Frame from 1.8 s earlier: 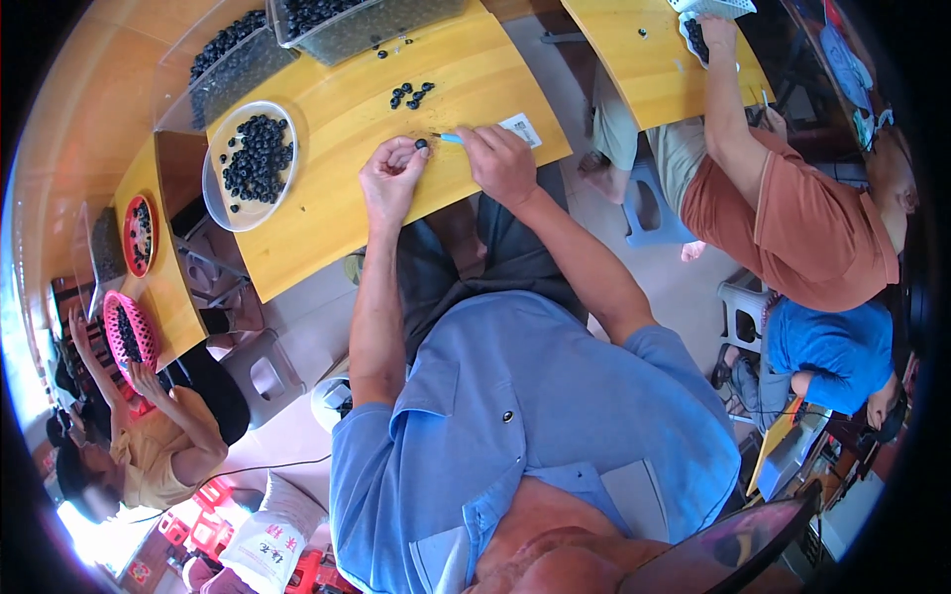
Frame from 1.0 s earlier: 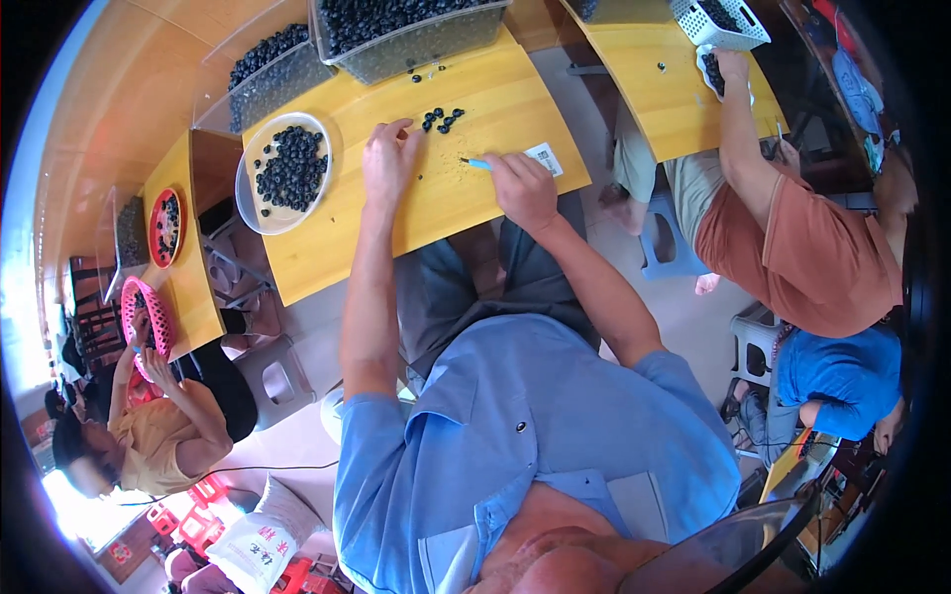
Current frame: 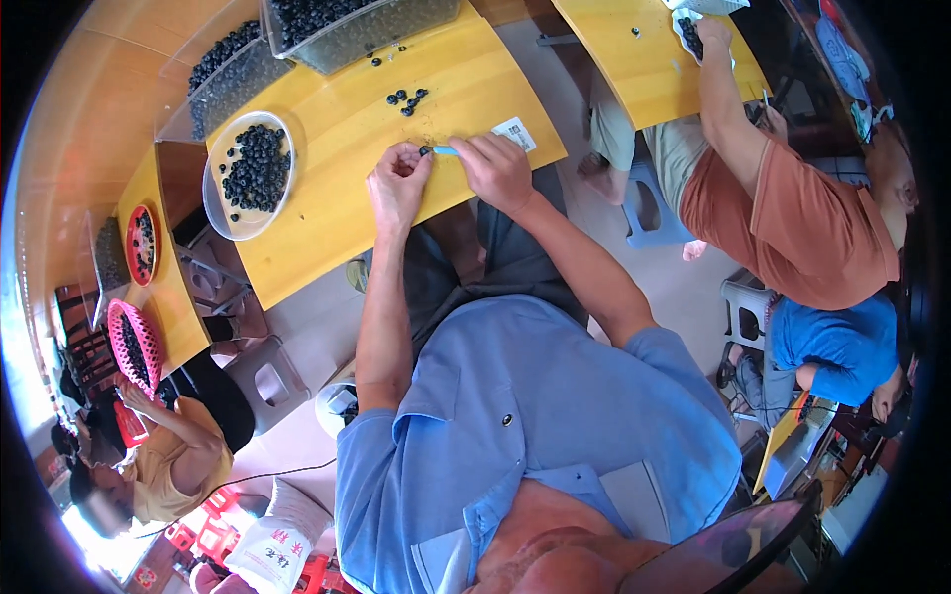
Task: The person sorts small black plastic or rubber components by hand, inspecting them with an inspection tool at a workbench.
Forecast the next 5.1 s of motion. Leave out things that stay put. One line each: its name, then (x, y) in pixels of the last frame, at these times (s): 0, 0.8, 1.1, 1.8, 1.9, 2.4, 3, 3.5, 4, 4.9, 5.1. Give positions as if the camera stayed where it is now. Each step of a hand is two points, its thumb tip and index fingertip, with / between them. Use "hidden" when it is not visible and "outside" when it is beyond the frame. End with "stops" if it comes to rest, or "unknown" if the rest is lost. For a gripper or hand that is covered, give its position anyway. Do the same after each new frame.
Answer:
small black component: (423, 150) (423, 153) (366, 155) hidden hidden hidden hidden hidden hidden hidden hidden
small black component: (392, 99) (392, 99) (392, 99) (382, 117) (381, 120) (374, 133) (409, 149) (422, 150) (426, 152) hidden hidden
left hand: (427, 153)/(418, 150) (426, 157)/(418, 151) (369, 160)/(360, 155) (390, 99)/(383, 90) (393, 102)/(384, 97) (372, 134)/(366, 131) (413, 151)/(405, 143) (425, 154)/(412, 138) (429, 157)/(413, 137) (262, 168)/(252, 158) (364, 127)/(356, 118)

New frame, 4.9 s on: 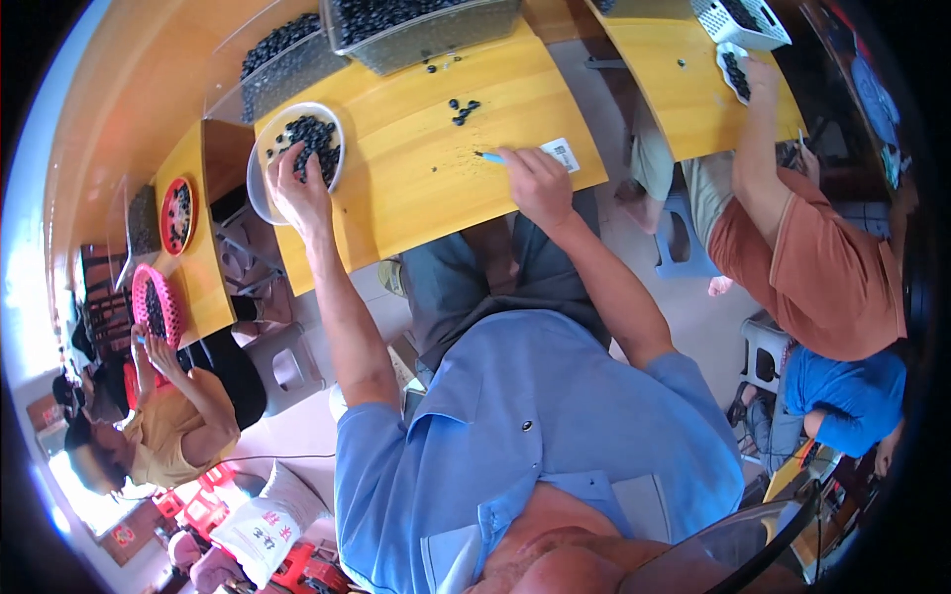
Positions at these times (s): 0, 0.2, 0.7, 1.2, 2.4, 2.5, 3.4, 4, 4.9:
small black component: (459, 120) (459, 120) (453, 129) (448, 138) (472, 163) (472, 162) hidden hidden hidden
small black component: (453, 104) (453, 104) (453, 104) (453, 104) (453, 104) (453, 104) (453, 104) (420, 111) (473, 159)
left hand: (309, 157)/(301, 146) (414, 130)/(407, 120) (460, 127)/(448, 122) (448, 141)/(442, 135) (472, 168)/(461, 162) (473, 167)/(463, 160) (412, 111)/(420, 95) (428, 118)/(423, 107) (473, 163)/(463, 142)

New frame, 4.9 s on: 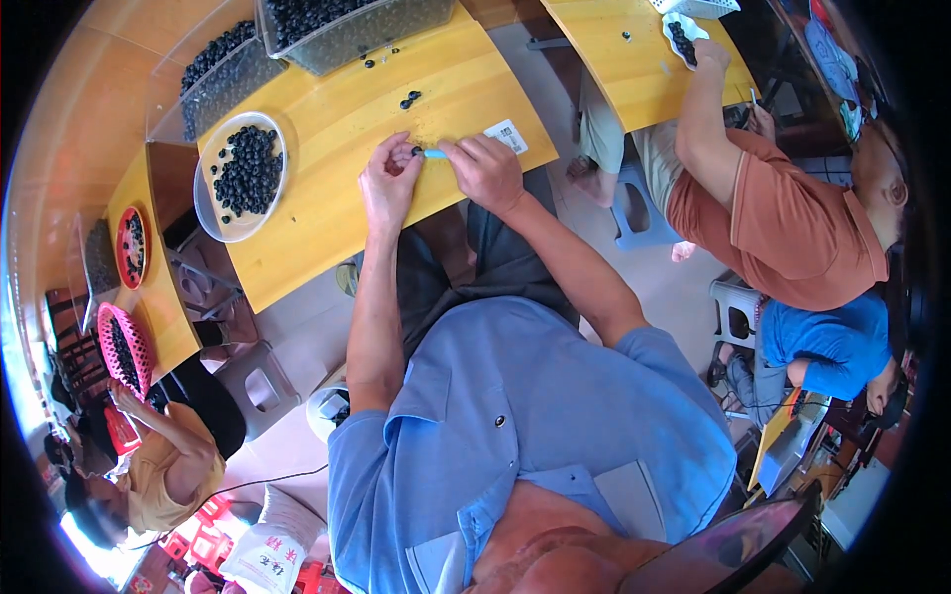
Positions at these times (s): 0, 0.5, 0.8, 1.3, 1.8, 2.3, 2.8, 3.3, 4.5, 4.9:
small black component: (418, 151) (417, 150) (419, 152) (416, 153) (418, 154) (411, 152) (390, 154) (367, 157) (417, 155) (417, 155)
left hand: (418, 156)/(406, 135) (417, 155)/(397, 132) (420, 158)/(401, 134) (418, 157)/(396, 135) (420, 157)/(401, 138) (414, 156)/(398, 138) (250, 166)/(242, 165) (378, 160)/(360, 148) (419, 159)/(402, 142) (417, 163)/(395, 143)

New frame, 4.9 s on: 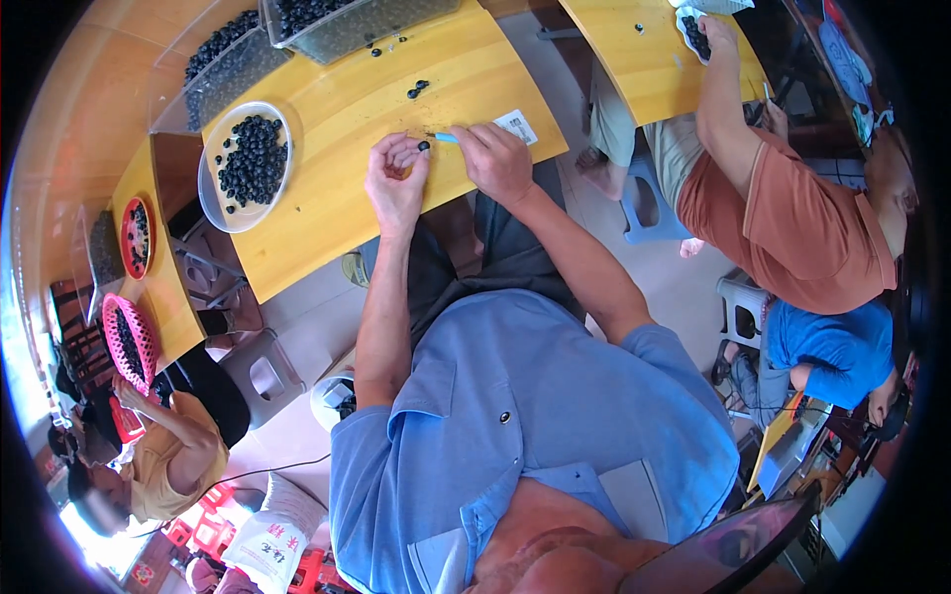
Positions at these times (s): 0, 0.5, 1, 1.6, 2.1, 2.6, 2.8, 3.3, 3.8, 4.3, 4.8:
small black component: (423, 146) (314, 148) hidden hidden hidden hidden hidden hidden hidden hidden hidden
small black component: (413, 94) (413, 94) (413, 91) (385, 123) (420, 142) (425, 144) (426, 143) (344, 149) hidden hidden hidden
small black component: (422, 83) (422, 83) (422, 83) (422, 83) (422, 83) (422, 83) (422, 83) (422, 83) (422, 83) (419, 85) (386, 136)
left hand: (424, 153)/(402, 133) (316, 155)/(309, 146) (406, 98)/(395, 86) (392, 131)/(386, 120) (422, 145)/(414, 135) (430, 147)/(413, 128) (430, 148)/(413, 128) (352, 156)/(342, 148) (258, 152)/(247, 142) (420, 89)/(417, 76) (395, 138)/(389, 127)

